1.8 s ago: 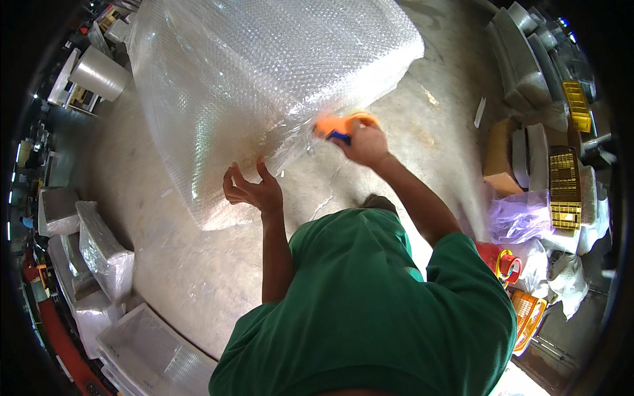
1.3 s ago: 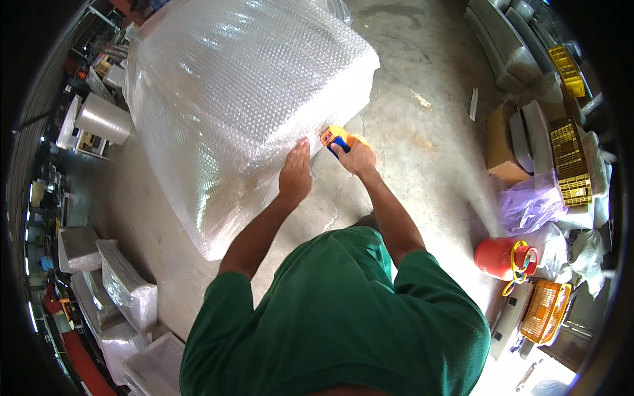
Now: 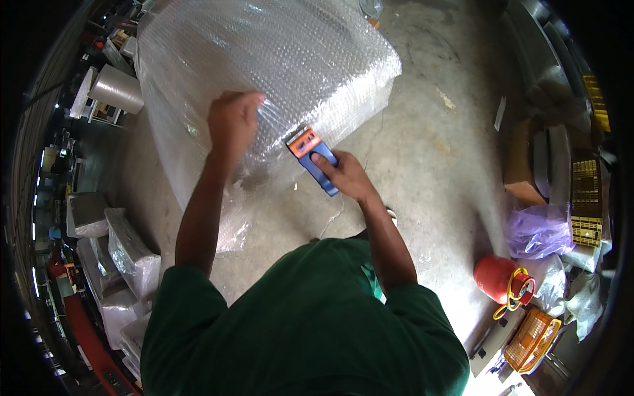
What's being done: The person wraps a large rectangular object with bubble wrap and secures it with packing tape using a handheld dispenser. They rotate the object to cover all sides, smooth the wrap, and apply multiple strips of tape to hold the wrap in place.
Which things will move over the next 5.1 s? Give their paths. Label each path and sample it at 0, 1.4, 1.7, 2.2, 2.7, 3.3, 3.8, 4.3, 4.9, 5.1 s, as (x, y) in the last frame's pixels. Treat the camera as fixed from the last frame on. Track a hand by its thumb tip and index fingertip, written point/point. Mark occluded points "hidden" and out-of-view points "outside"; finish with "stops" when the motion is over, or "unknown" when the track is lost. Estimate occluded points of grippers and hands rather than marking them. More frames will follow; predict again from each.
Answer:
orange and blue tape dispenser: (314, 160) (346, 223) (289, 221) (281, 204) (306, 195) (288, 233) (266, 219) (290, 210) (254, 249) (242, 245)
left hand: (260, 101)/(262, 95) (255, 221)/(265, 208) (258, 225)/(259, 220) (256, 217)/(259, 210) (252, 219)/(257, 211) (253, 230)/(252, 228) (252, 228)/(253, 228) (248, 231)/(247, 231) stops
right hand: (312, 161)/(320, 169) (342, 222)/(355, 227) (287, 225)/(299, 218) (276, 206)/(294, 204) (301, 192)/(317, 197) (282, 237)/(300, 231) (262, 223)/(280, 217) (283, 209)/(299, 207) (253, 253)/(269, 246) (239, 252)/(257, 243)

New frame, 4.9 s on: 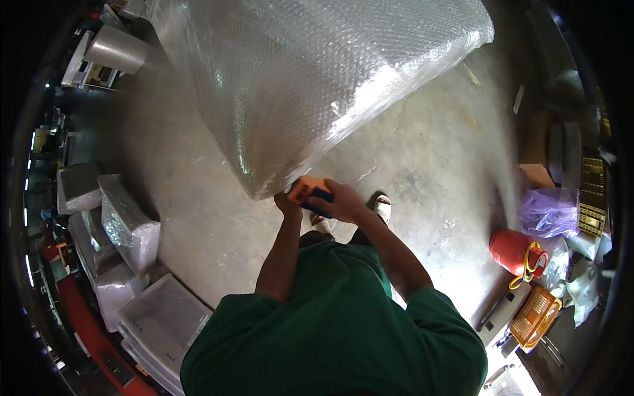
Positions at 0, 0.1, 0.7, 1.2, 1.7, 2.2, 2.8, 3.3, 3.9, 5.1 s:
orange and blue tape dispenser: (311, 194) (297, 188) (309, 179) (300, 180) (373, 161) (396, 99) (301, 187) (308, 209) (399, 200) outside
left hand: (296, 181)/(289, 179) (294, 180)/(292, 176) (290, 203)/(287, 199) (280, 182)/(289, 167) (268, 176)/(268, 164) (358, 120)/(370, 94) (353, 78)/(381, 55) (274, 176)/(280, 162) (332, 162)/(321, 126) (249, 75)/(230, 77)
right hand: (314, 196)/(327, 191) (296, 196)/(313, 188) (307, 185)/(318, 176) (294, 169)/(301, 180) (390, 145)/(369, 155) (411, 83)/(392, 96) (302, 175)/(295, 190) (300, 219)/(305, 210) (391, 189)/(403, 202) outside

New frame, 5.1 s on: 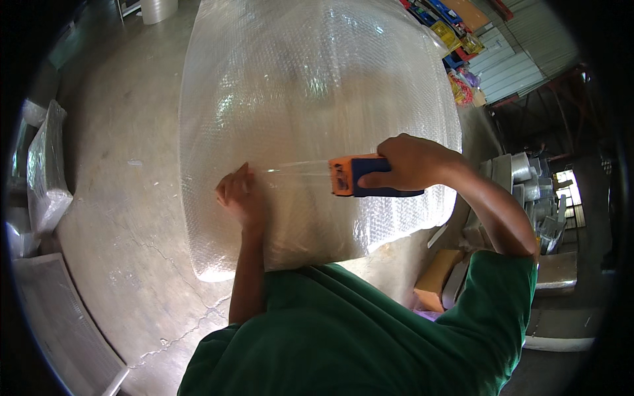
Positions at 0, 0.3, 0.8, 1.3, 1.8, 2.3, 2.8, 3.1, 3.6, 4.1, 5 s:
orange and blue tape dispenser: (367, 176) (399, 171) (430, 168) (439, 165) (462, 210) (469, 155) (433, 130) (436, 129) (445, 133) (442, 139) (386, 160)
left hand: (249, 174)/(232, 162) (276, 171)/(254, 146) (379, 201)/(375, 158) (392, 198)/(387, 158) (438, 195)/(438, 191) (388, 121)/(381, 121) (403, 134)/(388, 115) (435, 160)/(421, 150) (413, 153)/(405, 153) (406, 160)/(401, 156) (397, 167)/(394, 146)
right hand: (370, 186)/(395, 172) (397, 177)/(413, 168) (418, 171)/(445, 164) (442, 179)/(459, 165) (467, 222)/(469, 208) (475, 162)/(469, 154) (437, 130)/(424, 122) (440, 130)/(426, 128) (449, 131)/(439, 135) (447, 135)/(437, 140) (390, 158)/(381, 160)

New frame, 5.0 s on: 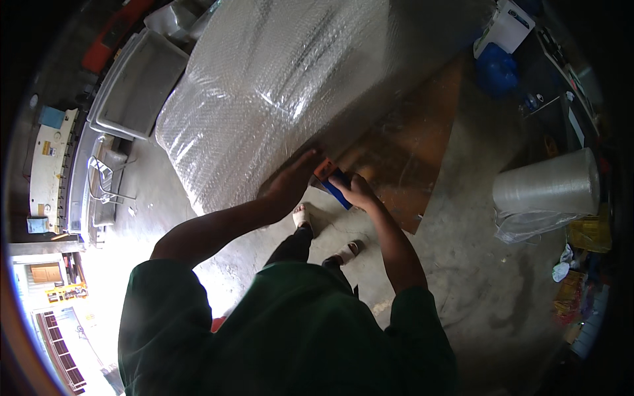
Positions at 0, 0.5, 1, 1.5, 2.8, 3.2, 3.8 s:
orange and blue tape dispenser: (335, 182) (367, 196) (401, 212) (505, 231) (513, 82) (508, 40) outside
left hand: (299, 176)/(321, 155) (295, 175)/(314, 156) (300, 185)/(312, 165) (369, 201)/(342, 191) (551, 27)/(541, 18) outside (489, 1)/outside
right hand: (331, 180)/(339, 182) (321, 167)/(335, 161) (395, 221)/(409, 204) (496, 223)/(498, 240) (514, 77)/(512, 86) (508, 37)/(506, 42) outside

